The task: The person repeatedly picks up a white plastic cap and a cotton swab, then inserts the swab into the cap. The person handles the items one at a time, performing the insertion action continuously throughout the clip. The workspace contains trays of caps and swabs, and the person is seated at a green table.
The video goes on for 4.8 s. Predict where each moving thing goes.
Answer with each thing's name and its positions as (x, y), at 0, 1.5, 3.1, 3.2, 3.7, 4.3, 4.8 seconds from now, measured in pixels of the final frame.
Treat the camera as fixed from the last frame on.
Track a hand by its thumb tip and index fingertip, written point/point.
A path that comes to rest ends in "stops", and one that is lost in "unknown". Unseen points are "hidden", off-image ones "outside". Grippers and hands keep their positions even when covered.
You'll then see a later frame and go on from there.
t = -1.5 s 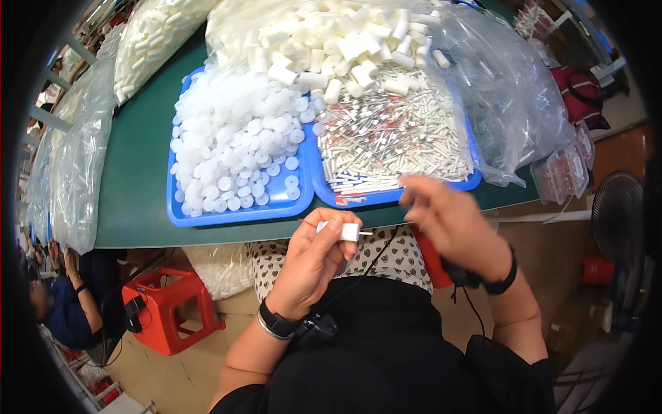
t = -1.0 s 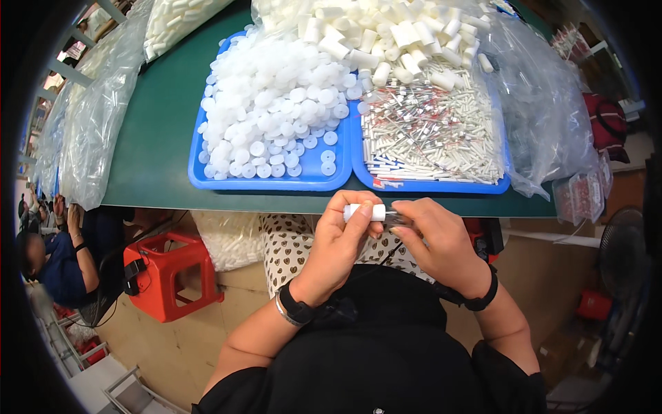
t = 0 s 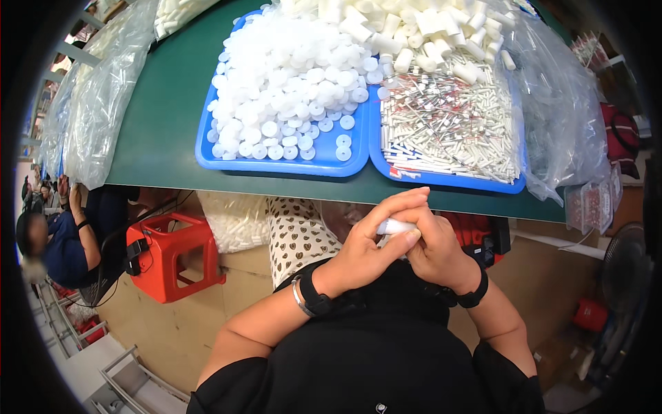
white cylinder with cap and stick: (395, 227) (372, 217) hidden hidden hidden hidden hidden
round white plastic cap: hidden hidden hidden hidden (356, 143) (388, 182) (386, 183)
white swab stick with wires: hidden hidden hidden hidden (498, 145) (449, 176) (448, 177)
left hand: (410, 232)/(421, 194) (348, 193)/(391, 188) (354, 155)/(349, 144) (350, 153)/(345, 146) (354, 138)/(357, 137) (370, 173)/(385, 174) (369, 175)/(388, 168)
right hand: (396, 236)/(396, 218) (378, 219)/(367, 222) (452, 158)/(462, 157) (461, 157)/(467, 155) (496, 146)/(490, 137) (449, 178)/(444, 171) (444, 180)/(440, 173)

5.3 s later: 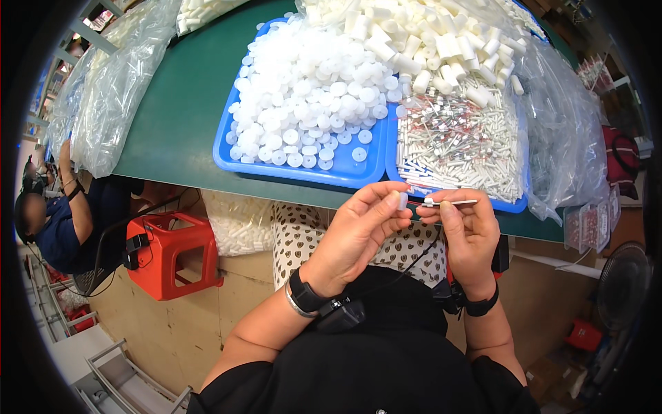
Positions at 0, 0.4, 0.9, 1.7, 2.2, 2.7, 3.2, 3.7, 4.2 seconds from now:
round white plastic cap: (402, 201) (400, 204) (402, 202) (384, 191) (381, 185) (398, 195) (402, 195) (410, 190) hidden
white swab stick with wires: (451, 203) (415, 210) (409, 207) (408, 206) (409, 198) (410, 205) (420, 211) (424, 208) (443, 208)
left hand: (391, 196)/(402, 187) (392, 200)/(406, 192) (394, 200)/(408, 191) (374, 187)/(390, 178) (374, 183)/(387, 174) (391, 197)/(401, 181) (390, 195)/(404, 184) (399, 182)/(418, 179) (421, 184)/(438, 179)
right hand: (442, 207)/(440, 201) (422, 217)/(425, 208) (409, 218)/(410, 208) (449, 196)/(451, 189) (437, 211)/(440, 204) (411, 213)/(411, 208) (481, 107)/(481, 99) (497, 101)/(496, 96) (456, 195)/(462, 188)

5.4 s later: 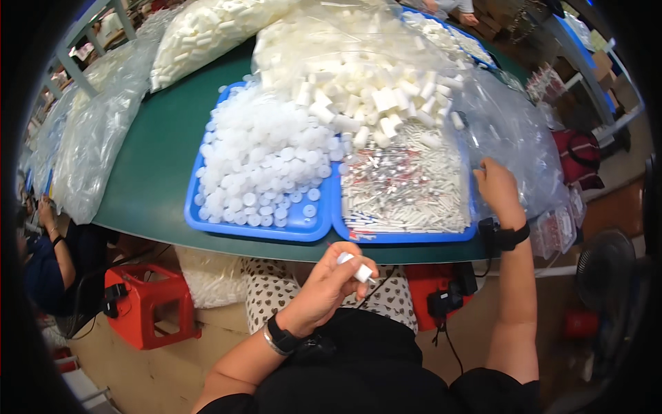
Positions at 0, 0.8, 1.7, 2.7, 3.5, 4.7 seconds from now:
round white plastic cap: (343, 259) (351, 243) hidden hidden hidden hidden
white foam cylinder: (360, 271) (366, 246) hidden (342, 265) (336, 283) hidden
left hand: (356, 257)/(363, 255) (371, 237)/(373, 238) (369, 259)/(388, 243) (321, 243)/(355, 233) (325, 265)/(348, 265) (315, 210)/(314, 197)
right hand: (481, 174)/(487, 171) (409, 253)/(403, 237) (375, 265)/(368, 249) (343, 274)/(342, 255) (329, 288)/(326, 276) (378, 208)/(384, 201)

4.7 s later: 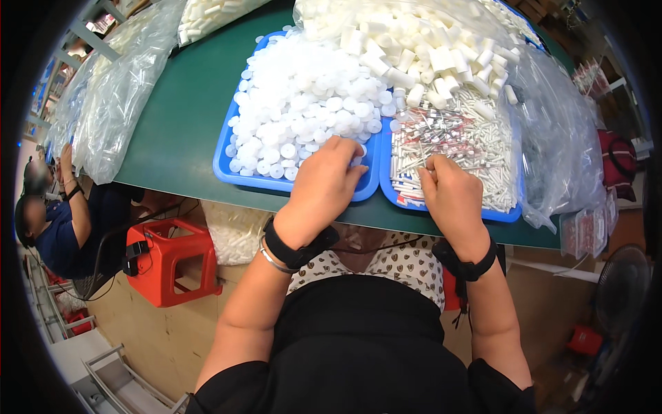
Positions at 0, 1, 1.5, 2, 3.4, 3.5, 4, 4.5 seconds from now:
round white plastic cap: hidden (389, 206) (391, 208) (390, 213) (365, 188) (365, 188) (391, 204) (389, 212)
white swab stick with wires: hidden (443, 195) (403, 211) (394, 214) (394, 196) (393, 196) (400, 212) (395, 217)
left hand: (360, 168)/(359, 153) (376, 196)/(397, 192) (382, 205)/(397, 199) (380, 207)/(395, 204) (356, 185)/(370, 177) (356, 186)/(369, 178) (384, 208)/(395, 189) (382, 211)/(396, 201)
right hand: (426, 173)/(433, 166) (427, 202)/(428, 194) (410, 220)/(413, 216) (402, 224)/(402, 218) (423, 210)/(426, 202) (423, 210)/(426, 203) (408, 216)/(401, 217) (402, 221)/(402, 218)

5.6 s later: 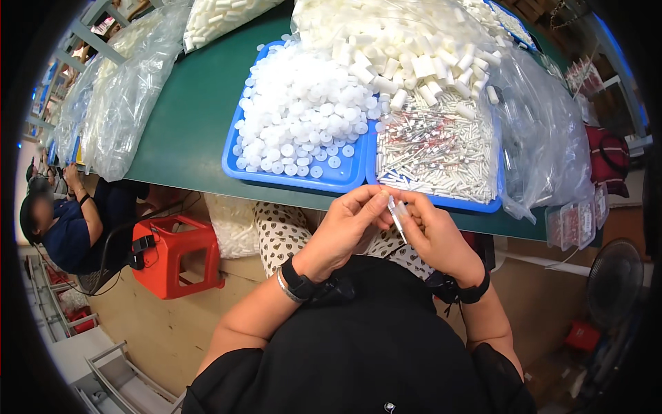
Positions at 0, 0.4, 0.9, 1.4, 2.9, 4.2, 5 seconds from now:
round white plastic cap: (390, 200) (389, 208) (370, 205) (372, 195) (366, 205) (362, 195) hidden
white swab stick with wires: (398, 223) (398, 226) (398, 231) (410, 210) hidden hidden hidden
white foam cylinder: (402, 210) (393, 226) (386, 219) (392, 204) (380, 209) (374, 203) (360, 238)
left hand: (384, 194)/(398, 194) (384, 209)/(393, 202) (385, 202)/(382, 208) (387, 185)/(395, 196) (364, 190)/(390, 177) (346, 184)/(382, 177) (347, 223)/(374, 235)
right hand: (404, 217)/(398, 197) (401, 219)/(401, 215) (520, 176)/(517, 171) (448, 216)/(450, 195) (374, 218)/(381, 196) (368, 207)/(370, 199) (356, 240)/(359, 234)

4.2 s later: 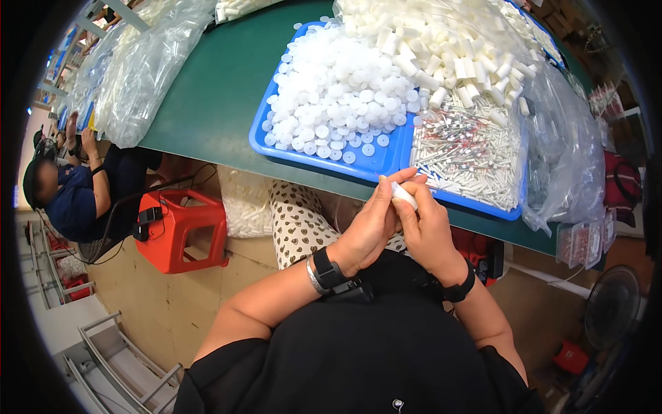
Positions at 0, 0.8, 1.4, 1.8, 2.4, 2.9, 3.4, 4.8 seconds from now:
white foam cylinder: (404, 196) (381, 230) hidden hidden hidden hidden hidden hidden
white swab stick with wires: hidden hidden hidden hidden (463, 187) (462, 183) (452, 204) (447, 209)
left hand: (381, 174)/(413, 171) (370, 214)/(394, 229) (374, 158)/(376, 147) (380, 148)/(382, 131) (409, 186)/(426, 182) (409, 184)/(424, 180) (410, 185)/(424, 182) (405, 187)/(419, 182)
right hand: (398, 199)/(401, 192) (378, 232)/(380, 225) (450, 170)/(447, 163) (460, 167)/(460, 162) (456, 191)/(453, 184) (454, 185)/(452, 181) (440, 203)/(444, 196) (431, 206)/(441, 203)

